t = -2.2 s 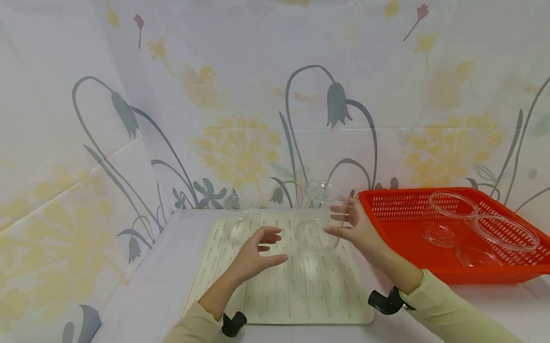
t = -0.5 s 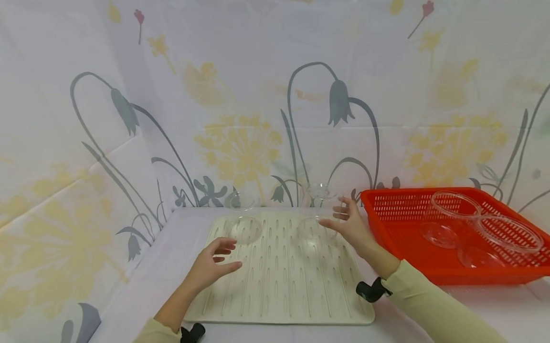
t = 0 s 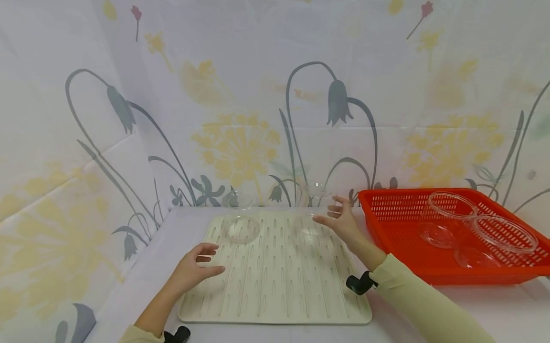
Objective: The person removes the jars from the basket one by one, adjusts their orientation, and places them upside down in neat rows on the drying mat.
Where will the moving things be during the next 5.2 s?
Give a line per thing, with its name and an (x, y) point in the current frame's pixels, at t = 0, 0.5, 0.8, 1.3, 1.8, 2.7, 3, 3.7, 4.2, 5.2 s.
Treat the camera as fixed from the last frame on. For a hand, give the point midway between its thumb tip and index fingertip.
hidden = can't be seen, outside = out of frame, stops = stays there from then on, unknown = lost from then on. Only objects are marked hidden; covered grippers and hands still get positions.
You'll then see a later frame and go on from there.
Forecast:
left hand: (224, 256) (204, 266) (198, 272) (196, 276) stops
right hand: (326, 207) (322, 206) (317, 208) (316, 214) (319, 213) (330, 209) (335, 204) (348, 197) (359, 194) (373, 183)

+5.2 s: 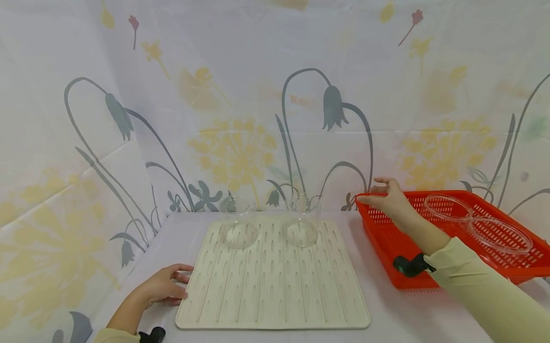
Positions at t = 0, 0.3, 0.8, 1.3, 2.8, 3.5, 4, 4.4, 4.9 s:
clear plastic jar: (442, 221) (442, 221) (442, 221) (442, 221) (442, 221) (441, 222) (431, 222) (420, 223) (399, 224)
right hand: (369, 186) (373, 185) (385, 182) (400, 182) (438, 184) (454, 187) (456, 193) (445, 197) (420, 210)

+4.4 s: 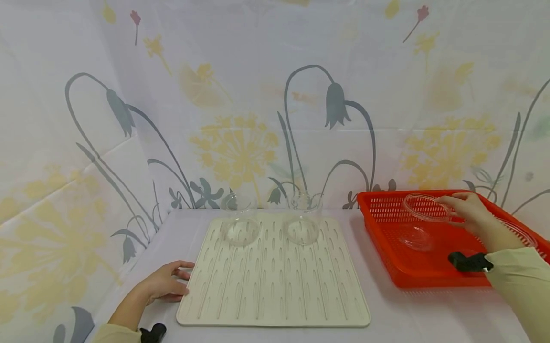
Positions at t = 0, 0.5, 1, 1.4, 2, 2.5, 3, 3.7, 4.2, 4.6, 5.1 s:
clear plastic jar: (422, 223) (401, 223) (398, 222) (395, 221) (396, 217) (397, 217) (399, 215) (398, 211) (396, 208) (394, 205) (390, 204)
left hand: (194, 278) (194, 278) (194, 278) (194, 278) (194, 278) (195, 278) (195, 278) (204, 261) (215, 253) (222, 247) (231, 242)
right hand: (448, 196) (422, 210) unknown

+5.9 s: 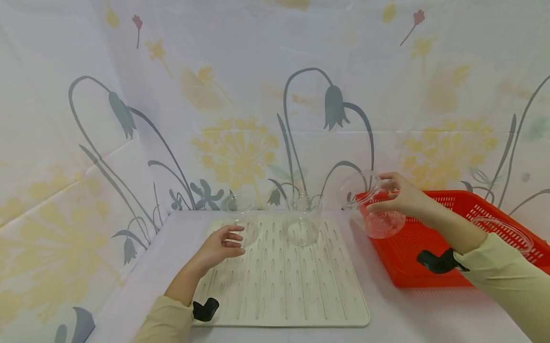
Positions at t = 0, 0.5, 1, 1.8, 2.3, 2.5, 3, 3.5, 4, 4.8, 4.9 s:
clear plastic jar: (373, 206) (361, 206) (350, 209) (335, 215) (328, 222) (323, 224) (314, 229) (306, 232) (303, 234) (303, 228) (302, 227)
left hand: (247, 238) (253, 235) (257, 235) (267, 233) (274, 230) (277, 230) (285, 231) (291, 231) (297, 231) (284, 224) (283, 222)
right hand: (374, 191) (362, 194) (351, 197) (335, 205) (328, 212) (325, 214) (317, 222) (312, 227) (309, 233) (327, 224) (329, 226)

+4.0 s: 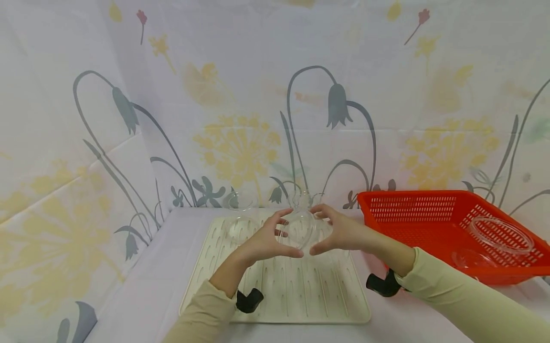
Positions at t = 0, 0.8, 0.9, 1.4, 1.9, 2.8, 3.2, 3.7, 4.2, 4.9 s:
clear plastic jar: (305, 232) (305, 226) (304, 224) (306, 221) (305, 221) (305, 223) (305, 222) (303, 218) (298, 217) (288, 221)
left hand: (299, 229) (287, 221) (286, 220) (283, 215) (284, 226) (297, 240) (297, 238) (287, 234) (265, 247) (221, 264)
right hand: (311, 231) (330, 222) (332, 224) (327, 229) (337, 215) (323, 213) (322, 214) (320, 209) (315, 211) (304, 215)

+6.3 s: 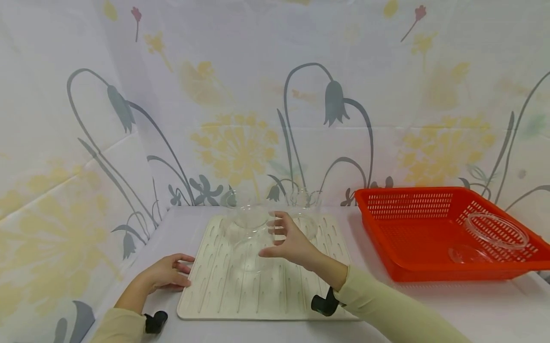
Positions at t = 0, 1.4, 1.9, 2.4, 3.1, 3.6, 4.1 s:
clear plastic jar: (253, 239) (227, 256) stops
right hand: (267, 231) (243, 249) (258, 243) (276, 241) (303, 229) (326, 216) (350, 203)

